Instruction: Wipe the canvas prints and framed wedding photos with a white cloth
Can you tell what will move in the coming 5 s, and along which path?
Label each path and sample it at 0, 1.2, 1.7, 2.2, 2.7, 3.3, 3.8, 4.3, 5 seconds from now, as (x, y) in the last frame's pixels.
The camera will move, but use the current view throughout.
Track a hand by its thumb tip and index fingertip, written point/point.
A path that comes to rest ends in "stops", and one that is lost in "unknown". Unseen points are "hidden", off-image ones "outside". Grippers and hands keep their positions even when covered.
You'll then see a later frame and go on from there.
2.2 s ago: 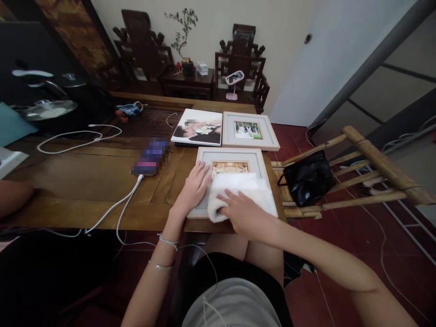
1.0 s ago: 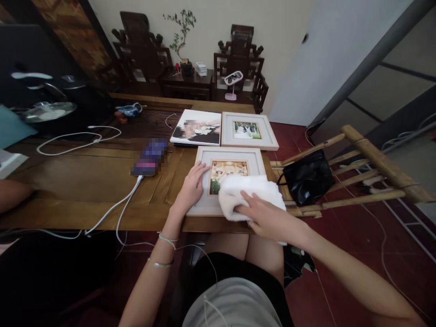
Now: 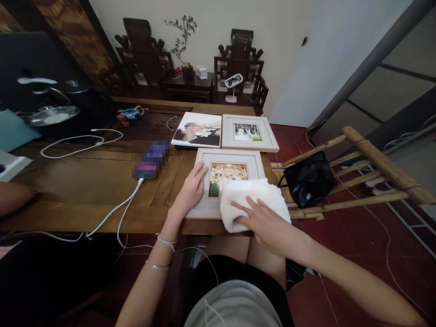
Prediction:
white cloth: (253, 203) (251, 170) (230, 153) (270, 172) (270, 171) (279, 200) (229, 198) (272, 177) (258, 207)
left hand: (201, 179)/(209, 169) (208, 179)/(211, 172) (208, 179)/(212, 172) (207, 179)/(211, 172) (210, 179)/(212, 172) (209, 178)/(211, 170) (205, 173)/(212, 170) (209, 179)/(212, 170) (209, 178)/(212, 171)
right hand: (260, 226)/(233, 218) (251, 186)/(232, 178) (230, 167)/(216, 164) (271, 188)/(253, 182) (272, 187)/(254, 180) (278, 221)/(255, 214) (221, 217)/(207, 212) (279, 194)/(259, 186) (258, 226)/(236, 222)

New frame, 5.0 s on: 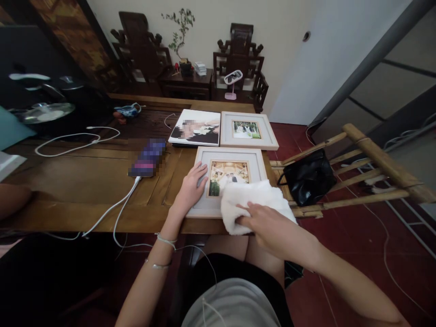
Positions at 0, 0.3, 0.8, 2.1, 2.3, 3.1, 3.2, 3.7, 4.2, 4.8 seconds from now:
white cloth: (256, 206) (247, 177) (250, 182) (239, 206) (238, 171) (233, 209) (229, 198) (225, 160) (228, 201) (229, 173)
left hand: (207, 177)/(210, 169) (207, 178)/(211, 169) (207, 177)/(210, 169) (206, 177)/(209, 167) (206, 177)/(209, 168) (205, 175)/(209, 168) (204, 173)/(208, 165) (204, 175)/(201, 155) (199, 175)/(206, 161) (202, 175)/(207, 162)
right hand: (256, 225)/(234, 221) (248, 193)/(229, 186) (250, 198)/(229, 193) (242, 224)/(216, 223) (238, 188)/(219, 183) (230, 226)/(211, 228) (227, 215)/(208, 216) (209, 178)/(204, 169) (216, 227)/(204, 219) (218, 188)/(210, 187)

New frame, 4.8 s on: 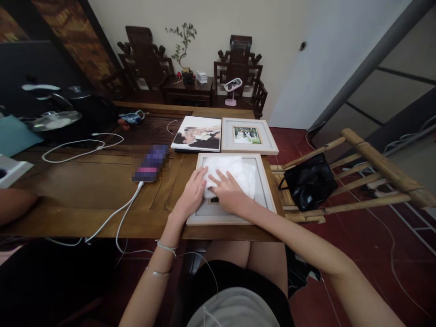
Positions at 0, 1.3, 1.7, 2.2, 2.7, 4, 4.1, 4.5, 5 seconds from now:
white cloth: (230, 178) (264, 158) (276, 198) (269, 176) (243, 207) (245, 196) (247, 181) (250, 174) (249, 183)
left hand: (203, 180)/(208, 167) (200, 185)/(213, 180) (204, 183)/(212, 180) (213, 189)/(213, 178) (207, 179)/(211, 172) (207, 184)/(210, 173) stops
right hand: (219, 193)/(211, 192) (262, 172)/(249, 170) (279, 216)/(260, 214) (268, 193)/(253, 188) (231, 227)/(223, 226) (251, 215)/(229, 212) (251, 196)/(231, 191) (250, 188)/(233, 183) (251, 200)/(231, 193)

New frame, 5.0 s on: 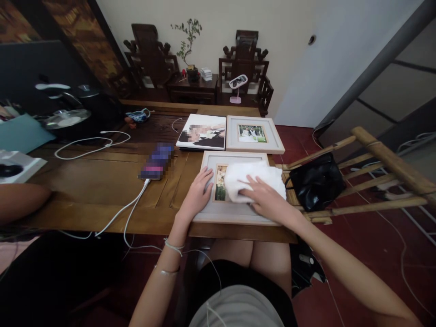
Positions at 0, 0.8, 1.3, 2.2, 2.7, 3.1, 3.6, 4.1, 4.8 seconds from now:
white cloth: (255, 183) (255, 189) (253, 175) (249, 168) (234, 190) (231, 159) (242, 196) (248, 198) (285, 181)
right hand: (256, 200)/(236, 192) (255, 206)/(239, 198) (248, 191)/(234, 185) (245, 183)/(232, 178) (228, 210)/(214, 206) (222, 176)/(213, 170) (233, 219)/(220, 213) (237, 218)/(226, 213) (276, 193)/(263, 187)

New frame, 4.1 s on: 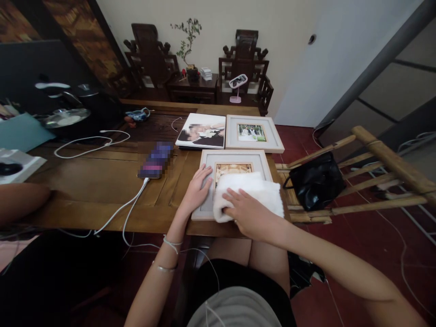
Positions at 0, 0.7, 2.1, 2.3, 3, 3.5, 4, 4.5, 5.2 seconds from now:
white cloth: (247, 197) (284, 180) (278, 209) (258, 161) (259, 215) (252, 156) (252, 216) (248, 153) (231, 184)
left hand: (211, 178)/(214, 170) (207, 181)/(216, 172) (205, 180)/(215, 171) (206, 180)/(216, 172) (207, 179)/(215, 173) (208, 179)/(216, 173) (207, 179)/(215, 172) (207, 180)/(216, 172) (207, 177)/(211, 162)
right hand: (236, 217)/(224, 211) (275, 192)/(262, 187) (281, 218)/(257, 213) (262, 175)/(243, 170) (257, 235)/(235, 228) (249, 172)/(235, 165) (258, 234)/(230, 233) (245, 169)/(231, 164) (225, 199)/(210, 196)

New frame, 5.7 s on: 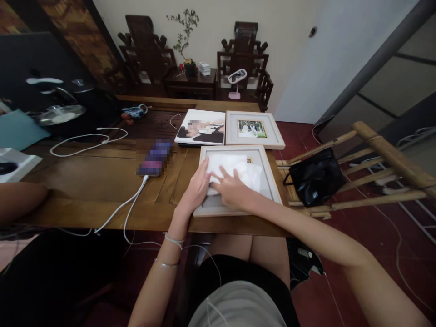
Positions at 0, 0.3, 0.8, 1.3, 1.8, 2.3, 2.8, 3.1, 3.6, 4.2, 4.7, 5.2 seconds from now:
white cloth: (234, 175) (271, 192) (248, 198) (286, 193) (228, 145) (270, 158) (261, 185) (257, 153) (257, 210) (253, 163) (237, 189) (234, 180)
left hand: (208, 173)/(210, 159) (213, 176)/(216, 167) (210, 176)/(215, 169) (205, 179)/(216, 169) (205, 179)/(217, 171) (204, 178)/(217, 169) (204, 178)/(219, 171) (203, 179)/(218, 171) (206, 176)/(215, 166) (206, 176)/(215, 166) (208, 172)/(215, 164) (201, 172)/(210, 160)
right hand: (226, 192)/(210, 186) (269, 215)/(247, 209) (242, 221)/(225, 213) (285, 211)/(264, 206) (233, 160)/(219, 158) (270, 173)/(257, 171) (261, 202)/(243, 197) (253, 170)/(241, 163) (256, 230)/(234, 225) (247, 177)/(234, 170) (230, 207)/(215, 200) (217, 202)/(208, 194)

